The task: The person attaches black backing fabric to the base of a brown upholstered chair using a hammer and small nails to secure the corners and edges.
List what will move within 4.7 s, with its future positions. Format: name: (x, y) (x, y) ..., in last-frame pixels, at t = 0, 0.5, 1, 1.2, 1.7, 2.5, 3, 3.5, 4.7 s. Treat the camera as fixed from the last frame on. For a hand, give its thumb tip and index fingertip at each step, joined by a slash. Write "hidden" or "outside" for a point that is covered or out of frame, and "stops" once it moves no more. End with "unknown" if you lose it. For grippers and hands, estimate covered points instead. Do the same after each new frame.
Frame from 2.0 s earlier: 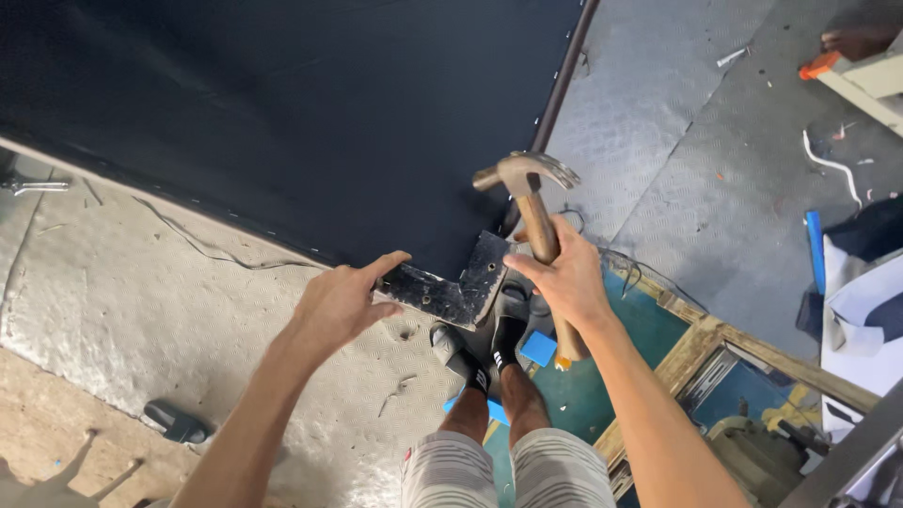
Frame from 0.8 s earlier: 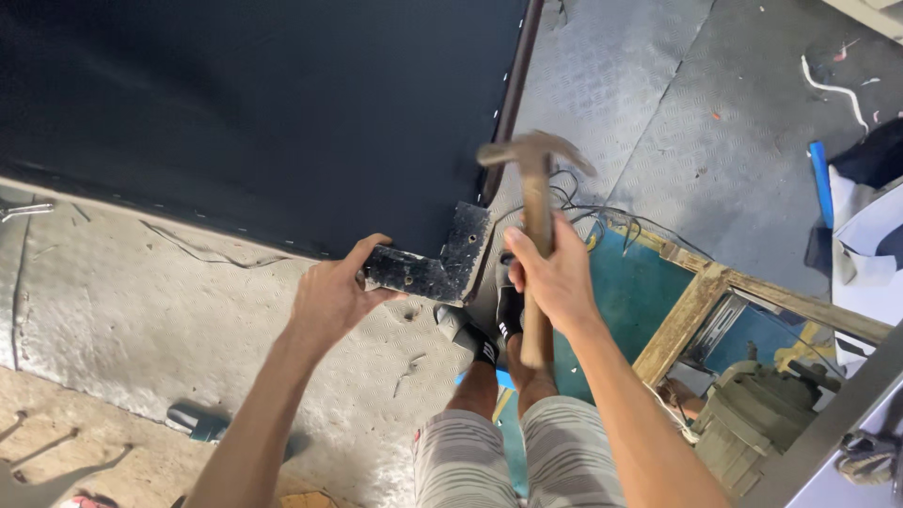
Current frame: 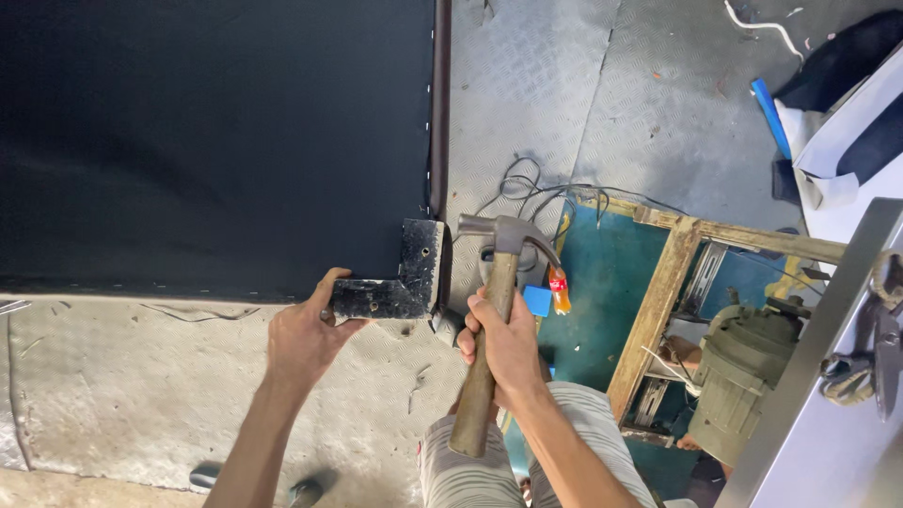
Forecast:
claw hammer with wooden handle: (497, 310) (514, 302) (560, 308) (560, 301) (530, 370) (567, 349) (571, 359) (571, 358) (475, 209)
black L-shaped corner leg: (405, 288) (406, 285) (403, 287) (403, 287) (403, 287) (403, 287) (403, 287) (403, 287) (426, 272)
metal punch rod: hidden hidden (283, 341) (309, 394) (394, 373) (536, 337) (539, 348) (541, 344) (453, 193)
left hand: (368, 321)/(345, 271) (364, 321)/(343, 268) (317, 333)/(291, 314) (307, 333)/(309, 354) (474, 346)/(479, 368) (455, 342)/(469, 318) (429, 336)/(472, 319) (456, 352)/(482, 352) (410, 252)/(409, 238)
right hand: (470, 300)/(475, 297) (488, 298)/(497, 290) (531, 313)/(542, 302) (529, 309)/(542, 296) (502, 413)/(504, 376) (515, 383)/(541, 346) (521, 390)/(542, 358) (534, 387)/(539, 369) (434, 233)/(466, 214)

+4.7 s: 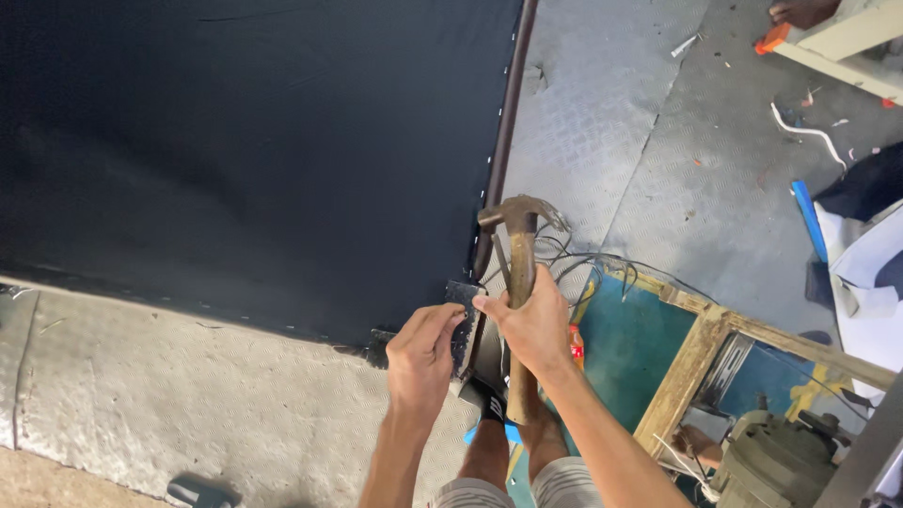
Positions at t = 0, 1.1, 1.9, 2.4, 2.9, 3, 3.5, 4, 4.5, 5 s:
claw hammer with wooden handle: (522, 282) (543, 357) (536, 355) (536, 365) (514, 356) (519, 360) (575, 366) (567, 457) (654, 429) (642, 456)
black L-shaped corner leg: (460, 332) (473, 335) (473, 335) (461, 339) (452, 345) (450, 351) (456, 344) stops
metal punch rod: (502, 264) hidden hidden hidden hidden hidden (552, 365) (492, 345) (416, 321) (430, 299)
left hand: (455, 316)/(457, 304) (460, 318)/(459, 309) (453, 325)/(451, 303) (453, 286)/(449, 273) (452, 291)/(450, 279) (453, 290)/(448, 276) (427, 295)/(419, 289) (524, 487)/(525, 478) (424, 328)/(421, 311) (448, 313)/(448, 301)
right hand: (478, 299)/(511, 285) (542, 389)/(536, 343) (535, 385)/(528, 335) (528, 390)/(523, 342) (527, 393)/(515, 349) (520, 387)/(513, 342) (561, 404)/(588, 352) (549, 503)/(562, 444) (629, 457)/(645, 420) (617, 486)/(631, 449)

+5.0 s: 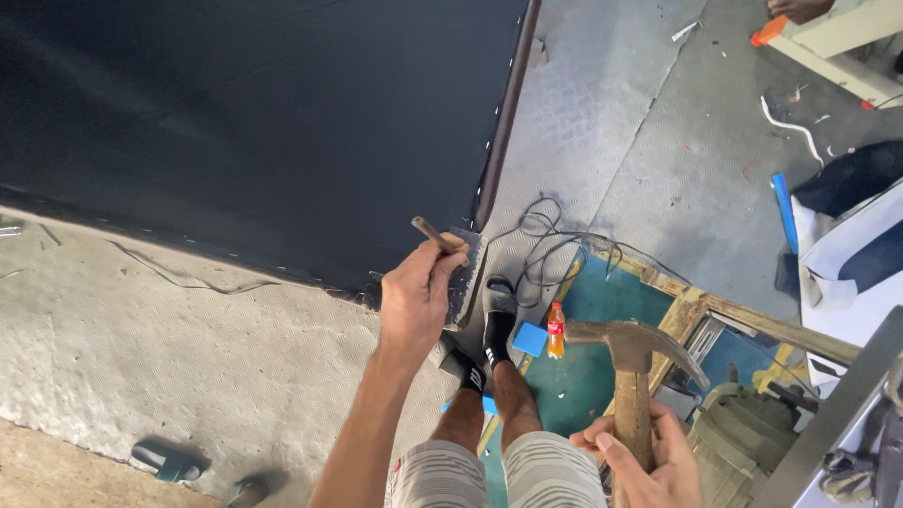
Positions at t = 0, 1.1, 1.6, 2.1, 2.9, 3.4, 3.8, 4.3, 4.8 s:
claw hammer with wooden handle: (632, 409) (614, 364) (543, 336) (579, 350) (607, 380) (636, 364) (590, 302) (506, 260) (504, 262)
metal punch rod: (439, 238) (463, 264) (458, 262) (468, 264) (467, 260) (471, 263) (460, 267) (473, 263) (475, 270)
left hand: (456, 254)/(456, 242) (457, 275)/(466, 258) (455, 283)/(466, 257) (460, 277)/(468, 253) (464, 275)/(469, 253) (468, 277)/(473, 262) (477, 276)/(465, 250) (481, 269)/(486, 248) (487, 274)/(489, 260)
right hand: (608, 436)/(621, 404) (570, 397)/(596, 338) (557, 398)/(566, 349) (591, 421)/(620, 369) (600, 434)/(642, 350) (558, 412)/(560, 335) (544, 305)/(580, 286) (467, 270)/(511, 218) (473, 275)/(511, 224)

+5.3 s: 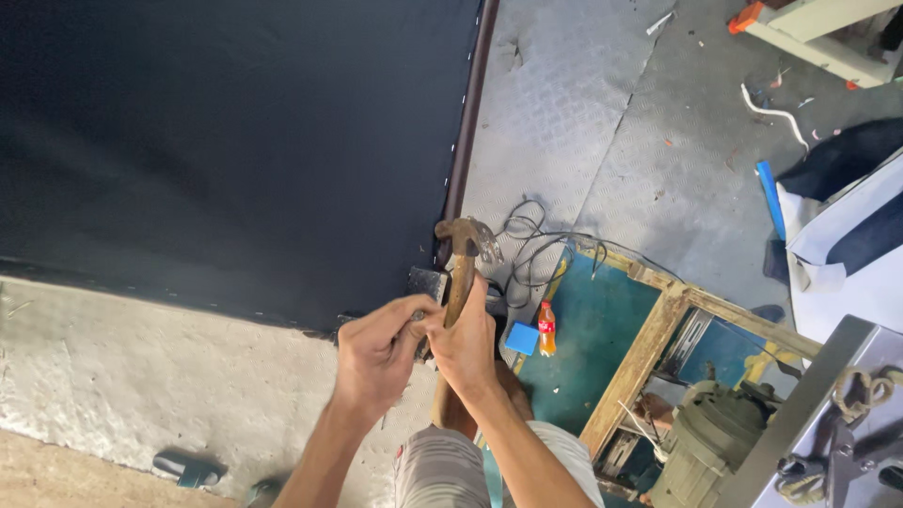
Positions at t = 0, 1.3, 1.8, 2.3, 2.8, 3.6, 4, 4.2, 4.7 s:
claw hammer with wooden handle: (459, 296) (458, 304) (457, 292) (458, 301) (456, 302) (456, 303) (450, 315) (450, 323) (460, 321)
black L-shaped corner leg: (423, 325) (411, 323) (402, 315) (406, 328) (397, 332) (376, 336) (372, 336) (377, 335) (386, 339)
metal punch rod: (419, 316) (412, 328) (438, 340) (357, 250) (264, 192) (77, 75) stops
left hand: (428, 316)/(430, 301) (424, 323)/(433, 304) (448, 314)/(453, 295) (322, 212)/(335, 207) (370, 180)/(348, 180) (343, 280)/(334, 304) (347, 276)/(345, 300) stops
right hand: (425, 321)/(463, 270) (418, 312)/(460, 267) (432, 294)/(446, 266) (416, 316)/(461, 270) (413, 316)/(452, 283) (400, 318)/(448, 279) (402, 317)/(445, 296) (409, 315)/(445, 301) (422, 316)/(460, 305)

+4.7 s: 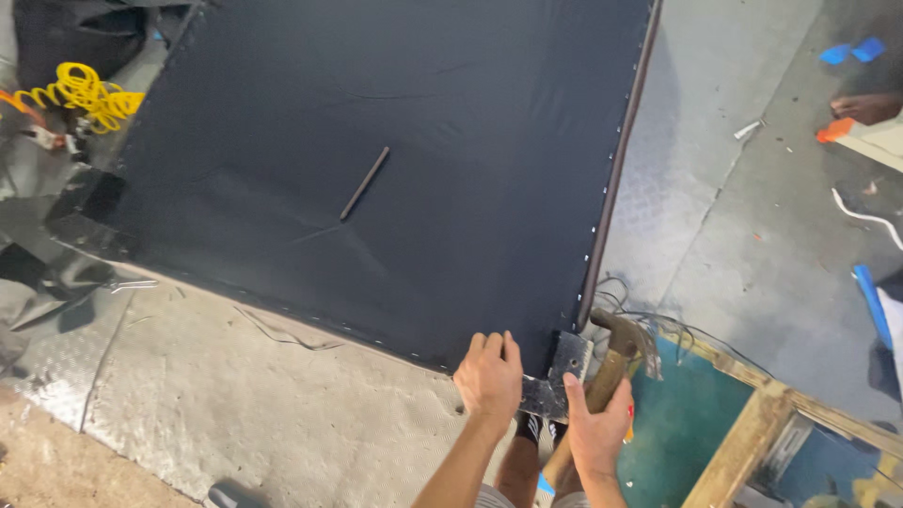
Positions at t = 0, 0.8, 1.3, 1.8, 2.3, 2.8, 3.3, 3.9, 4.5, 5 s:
claw hammer with wooden handle: (604, 384) (599, 384) (607, 380) (611, 381) (612, 381) (602, 384) (605, 385) (647, 410) (696, 373) (659, 354)
black L-shaped corner leg: (550, 391) (547, 389) (550, 385) (553, 387) (553, 385) (549, 383) (549, 388) (551, 386) (524, 387) (524, 387)
left hand: (507, 334)/(501, 353) (504, 332)/(499, 351) (507, 333)/(502, 348) (507, 334)/(504, 350) (507, 334)/(504, 352) (507, 330)/(502, 347) (509, 331)/(504, 350) (504, 329)/(495, 348) (588, 344)/(591, 325) (572, 341)/(587, 326)
right hand: (569, 375)/(601, 368) (564, 372)/(606, 365) (570, 373)/(614, 363) (573, 375)/(615, 369) (572, 374)/(616, 368) (572, 372)/(616, 367) (571, 372)/(614, 360) (617, 400)/(634, 391) (654, 386)/(667, 361) (619, 379)/(629, 347)

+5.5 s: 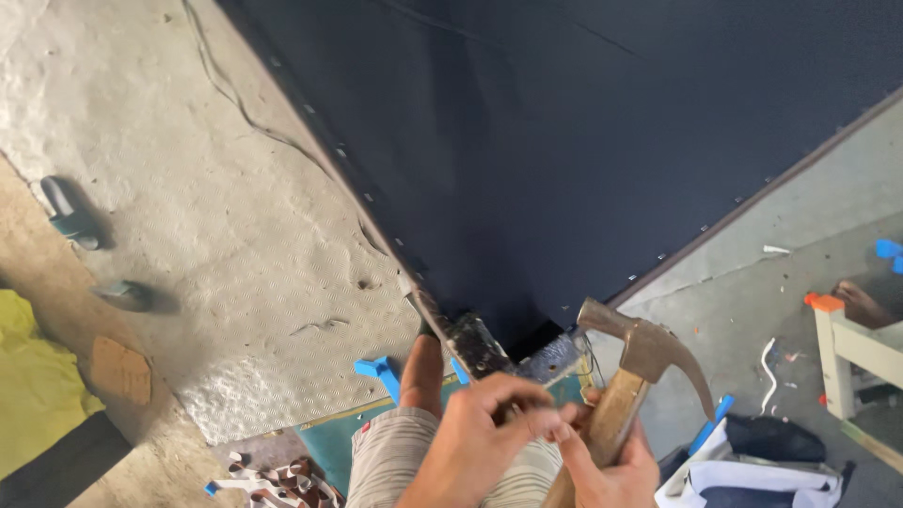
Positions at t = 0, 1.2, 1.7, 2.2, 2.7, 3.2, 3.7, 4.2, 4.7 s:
claw hammer with wooden handle: (612, 416) (561, 362) (472, 344) (474, 347) (483, 349) (489, 338) (454, 348) (453, 348) (514, 335)
black L-shaped corner leg: (508, 364) (508, 364) (508, 364) (508, 364) (508, 364) (508, 364) (494, 367) (505, 343) (515, 341)
left hand: (547, 416)/(545, 407) (429, 319)/(434, 305) (426, 325)/(433, 310) (424, 328)/(429, 313) (423, 328)/(430, 314) (434, 363)/(417, 320) (439, 362)/(425, 320) (473, 362)/(438, 363) (488, 366)/(451, 371)
right hand: (561, 428)/(588, 397) (542, 405)/(568, 300) (476, 381)/(450, 285) (468, 379)/(448, 286) (484, 383)/(469, 292) (497, 378)/(471, 284) (469, 372)/(447, 286) (466, 380)/(434, 298) (505, 374)/(488, 299)

